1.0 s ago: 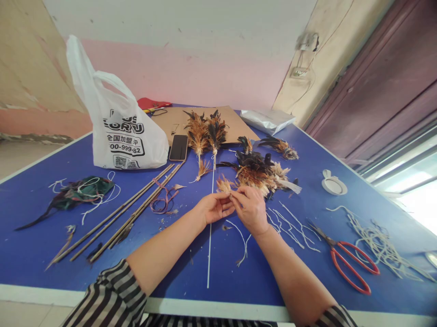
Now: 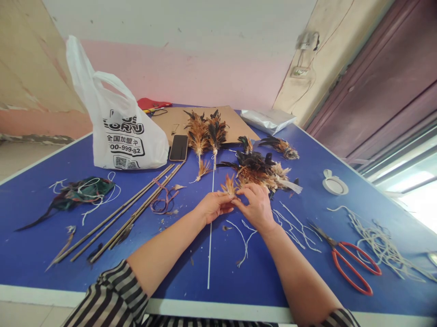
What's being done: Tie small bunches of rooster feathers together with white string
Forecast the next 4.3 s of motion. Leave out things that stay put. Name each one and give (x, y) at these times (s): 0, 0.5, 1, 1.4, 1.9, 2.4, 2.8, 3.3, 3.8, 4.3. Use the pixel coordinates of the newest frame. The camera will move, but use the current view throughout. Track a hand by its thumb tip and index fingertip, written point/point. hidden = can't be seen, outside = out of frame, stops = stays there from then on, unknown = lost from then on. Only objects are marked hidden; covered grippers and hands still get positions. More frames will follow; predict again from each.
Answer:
left hand: (234, 197)/(236, 198) (229, 204)/(235, 207) (232, 195)/(234, 196) (233, 194)/(235, 193) (232, 193)/(234, 193) (232, 194)/(234, 193) (232, 194)/(234, 193) (234, 195)/(237, 195) (234, 196)/(236, 196) (240, 202)/(242, 205)
right hand: (235, 199)/(237, 195) (230, 201)/(227, 198) (248, 187)/(247, 187) (237, 193)/(236, 193) (239, 194)/(237, 189) (238, 196)/(234, 194) (238, 196)/(232, 195) (235, 198)/(240, 183) (236, 198)/(241, 186) (237, 198)/(236, 202)

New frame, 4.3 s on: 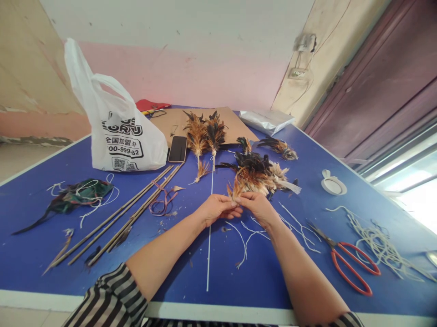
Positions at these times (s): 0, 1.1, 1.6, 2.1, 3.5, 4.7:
small bunch of orange-brown rooster feathers: (234, 194) (236, 197) (239, 200) (239, 196) (218, 183) (219, 184)
left hand: (239, 203)/(241, 206) (238, 208)/(237, 215) (237, 208)/(239, 209) (241, 208)/(240, 210) (223, 190)/(224, 189) (224, 190)/(225, 190)
right hand: (236, 200)/(235, 203) (232, 203)/(232, 202) (235, 202)/(235, 203) (236, 200)/(236, 200) (253, 190)/(251, 190) (244, 191)/(243, 193)

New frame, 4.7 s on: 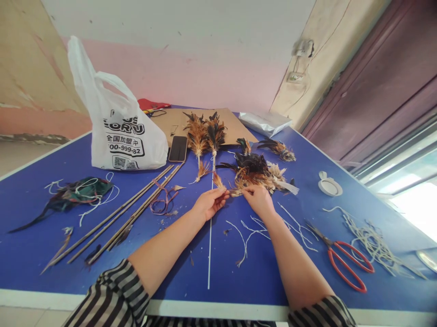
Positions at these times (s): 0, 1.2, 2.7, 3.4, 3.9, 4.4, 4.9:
small bunch of orange-brown rooster feathers: (219, 183) (221, 184) (231, 188) (219, 179) (229, 186) (231, 194) (235, 195)
left hand: (225, 190)/(226, 190) (228, 193)/(229, 193) (233, 198)/(233, 200) (223, 188)/(223, 188) (231, 195)/(230, 198) (232, 204)/(237, 208) (234, 206)/(239, 210)
right hand: (244, 191)/(242, 192) (242, 188)/(245, 192) (238, 190)/(237, 193) (233, 194)/(233, 196) (232, 196)/(232, 198) (235, 200)/(234, 202) (238, 202)/(234, 196)

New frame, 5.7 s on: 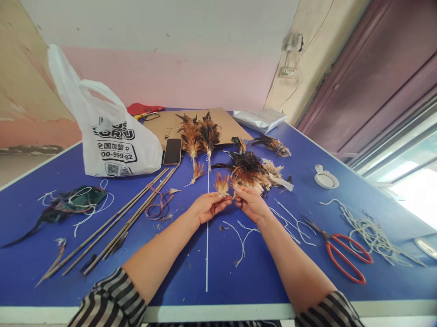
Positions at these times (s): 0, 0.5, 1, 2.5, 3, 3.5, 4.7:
left hand: (225, 197)/(228, 195) (228, 199)/(229, 200) (227, 196)/(228, 198) (227, 198)/(231, 198) (231, 201)/(233, 204) (233, 203)/(233, 206) (227, 196)/(228, 197)
right hand: (237, 190)/(239, 194) (230, 191)/(232, 194) (234, 189)/(233, 189) (229, 199)/(231, 180) (228, 197)/(228, 198) (229, 198)/(226, 198) (258, 188)/(261, 190)

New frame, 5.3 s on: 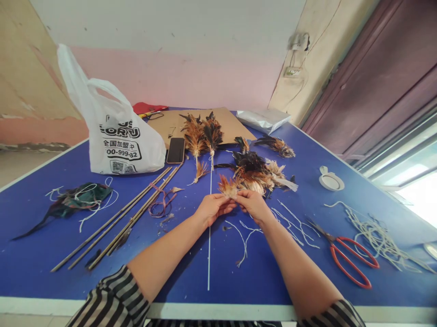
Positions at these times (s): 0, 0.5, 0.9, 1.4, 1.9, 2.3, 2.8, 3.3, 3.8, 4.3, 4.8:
small bunch of orange-brown rooster feathers: (227, 188) (230, 189) (233, 191) (234, 191) (220, 181) (226, 185) (230, 187) (231, 187) (224, 186) (227, 188) (236, 190)
left hand: (231, 197)/(233, 197) (233, 198)/(233, 200) (233, 200)/(235, 204) (232, 202)/(231, 207) (226, 192)/(228, 193) (231, 196)/(231, 197) (235, 200)/(233, 203) (235, 200)/(234, 203) (229, 196)/(232, 196) (233, 198)/(234, 201) (236, 202)/(237, 206)
right hand: (232, 196)/(233, 200) (233, 197)/(234, 201) (233, 198)/(234, 200) (231, 198)/(233, 195) (237, 194)/(235, 196) (234, 193)/(236, 195) (232, 195)/(234, 195) (231, 194)/(236, 195) (231, 203)/(233, 183) (233, 201)/(233, 195) (232, 196)/(231, 196)

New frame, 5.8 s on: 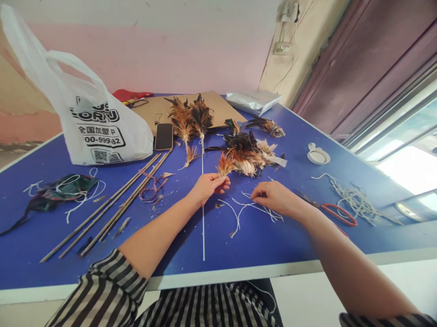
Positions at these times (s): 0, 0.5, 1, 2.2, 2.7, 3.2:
small bunch of orange-brown rooster feathers: (225, 166) (237, 181) (238, 186) (227, 162) (232, 168) (232, 170)
short piece of white string: (251, 197) (248, 197) (247, 200) (236, 183) stops
left hand: (228, 179)/(229, 181) (239, 192)/(241, 194) (239, 196)/(241, 200) (227, 175)/(232, 177) (231, 182)/(235, 183) (232, 183)/(235, 186)
right hand: (256, 199)/(252, 202) (257, 202)/(255, 204) (253, 188)/(252, 188) (260, 184)/(258, 183) (243, 189)/(241, 188) (245, 181)/(246, 183)

